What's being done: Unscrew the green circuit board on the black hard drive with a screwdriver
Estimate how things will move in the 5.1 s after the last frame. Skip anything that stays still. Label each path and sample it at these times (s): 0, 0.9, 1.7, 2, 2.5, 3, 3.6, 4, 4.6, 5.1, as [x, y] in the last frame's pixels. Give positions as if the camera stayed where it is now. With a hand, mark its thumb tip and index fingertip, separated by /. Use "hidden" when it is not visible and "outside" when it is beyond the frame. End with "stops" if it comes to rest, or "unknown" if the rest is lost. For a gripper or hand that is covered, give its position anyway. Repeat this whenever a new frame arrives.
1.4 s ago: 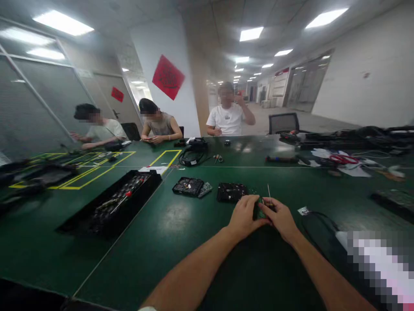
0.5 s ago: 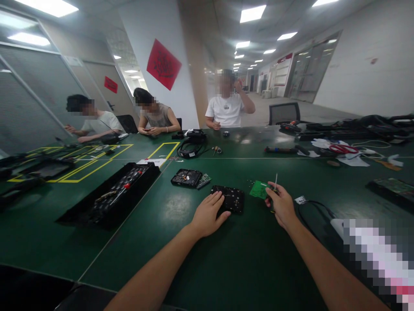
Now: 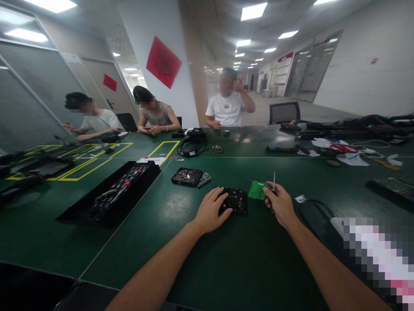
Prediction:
green circuit board: [257, 190] [240, 201] [239, 201] [239, 201] [239, 201] [240, 201] [239, 201] [240, 202] [241, 203] [243, 202]
black and yellow screwdriver: [274, 190] [253, 194] [256, 195] [263, 190] [264, 190] [267, 189] [248, 197] [248, 197] [255, 195] [256, 197]
left hand: [230, 210]/[229, 193] [233, 216]/[230, 197] [232, 216]/[236, 203] [237, 222]/[239, 202] [249, 230]/[246, 201] [250, 226]/[246, 205] [235, 216]/[238, 206] [234, 215]/[238, 206] [238, 218]/[236, 203] [244, 221]/[246, 208]
right hand: [263, 187]/[266, 182] [246, 198]/[246, 191] [251, 196]/[251, 193] [258, 191]/[258, 188] [259, 190]/[258, 187] [262, 188]/[261, 186] [244, 198]/[243, 190] [244, 200]/[244, 194] [252, 197]/[253, 201] [253, 198]/[253, 201]

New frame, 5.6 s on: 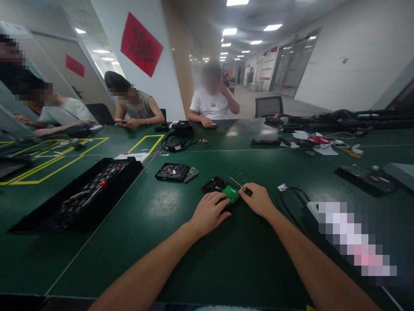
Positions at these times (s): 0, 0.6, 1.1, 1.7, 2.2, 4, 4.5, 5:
black and yellow screwdriver: [245, 188] [244, 189] [244, 190] [244, 186] [243, 181] [213, 191] stops
left hand: [230, 213]/[232, 201] [230, 212]/[232, 201] [227, 212]/[219, 189] [225, 211]/[218, 189] [223, 209]/[223, 187] [214, 199]/[214, 193] stops
right hand: [241, 190]/[241, 192] [241, 191]/[241, 193] [239, 190]/[239, 193] [241, 189]/[241, 189] [241, 185]/[241, 180] unknown

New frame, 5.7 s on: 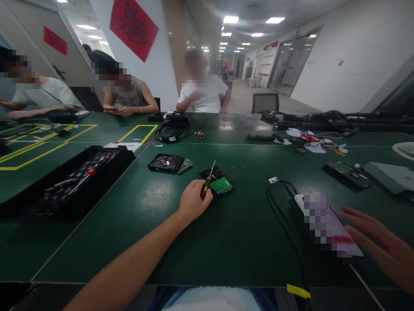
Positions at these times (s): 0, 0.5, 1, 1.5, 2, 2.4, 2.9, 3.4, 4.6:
green circuit board: [221, 186] [221, 186] [221, 186] [224, 185] [226, 184] [225, 184] [225, 184] [223, 185] [210, 192]
black and yellow screwdriver: [207, 182] [208, 183] [210, 179] [219, 175] [250, 170] [248, 174] [240, 177] stops
left hand: [209, 190]/[208, 184] [209, 190]/[209, 185] [213, 187]/[210, 177] [220, 192]/[216, 174] [222, 200]/[226, 186] [220, 196]/[225, 189] [221, 197]/[225, 188] [217, 198]/[217, 184] [206, 199]/[214, 193]
right hand: [350, 232]/[342, 215] [342, 214]/[334, 203] [218, 177]/[221, 174] [219, 170]/[217, 177] [247, 171]/[246, 166] [248, 176]/[243, 178] [240, 177]/[237, 175] [240, 177]/[238, 175] [242, 177]/[240, 176]

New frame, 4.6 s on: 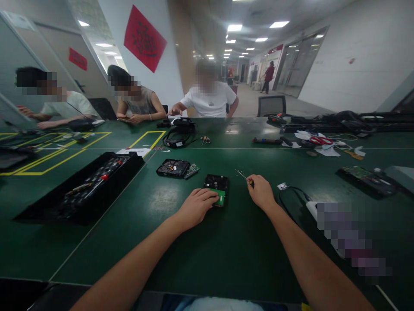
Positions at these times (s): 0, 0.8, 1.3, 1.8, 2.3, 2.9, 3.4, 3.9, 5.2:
black hard drive: [215, 190] [209, 191] [211, 192] [226, 206] [232, 201] stops
green circuit board: [217, 198] [204, 197] [204, 197] [217, 207] [223, 198] stops
black and yellow screwdriver: [249, 181] [247, 182] [247, 181] [247, 181] [240, 187] [238, 189] [235, 188] [234, 190] [253, 176]
left hand: [212, 205]/[221, 199] [208, 207]/[205, 190] [205, 207]/[202, 186] [215, 226]/[219, 197] [217, 210]/[228, 193] [226, 212]/[230, 197] [227, 212]/[230, 197] [227, 212]/[231, 197] [225, 210]/[230, 196]
right hand: [249, 182]/[247, 181] [247, 183]/[245, 183] [247, 184]/[246, 183] [245, 182]/[244, 181] [238, 187]/[236, 188] [234, 189]/[232, 191] [232, 188]/[232, 191] [234, 189]/[232, 191] [250, 174]/[251, 175]

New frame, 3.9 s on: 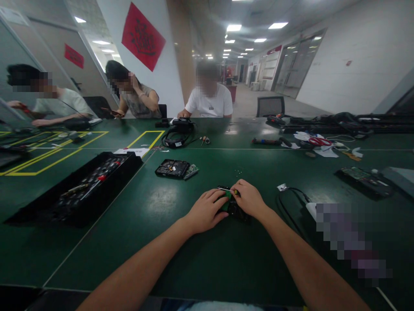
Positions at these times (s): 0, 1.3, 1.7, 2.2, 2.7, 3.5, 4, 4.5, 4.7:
black and yellow screwdriver: [234, 191] [253, 177] [256, 171] [253, 171] [248, 175] [247, 175] [247, 176] [245, 174] [243, 173]
right hand: [233, 190]/[231, 192] [250, 175]/[252, 176] [255, 174]/[262, 164] [250, 176]/[255, 163] [244, 179]/[248, 165] [244, 179]/[248, 164] [243, 179]/[248, 164] [244, 179]/[246, 163] [243, 178]/[243, 160]

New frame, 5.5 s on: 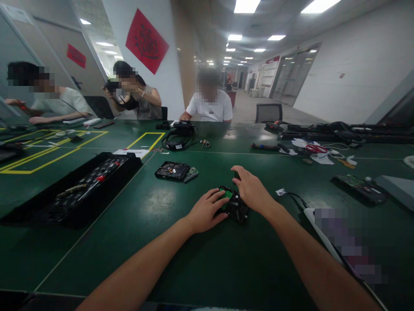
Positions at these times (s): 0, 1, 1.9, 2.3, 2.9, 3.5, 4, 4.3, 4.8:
right hand: [236, 179]/[229, 170] [236, 168]/[236, 169] [241, 166]/[233, 169] [242, 168]/[236, 171] [234, 168]/[236, 167] [235, 169]/[237, 170] [233, 172]/[235, 173] [233, 173]/[227, 175] [237, 169]/[232, 171]

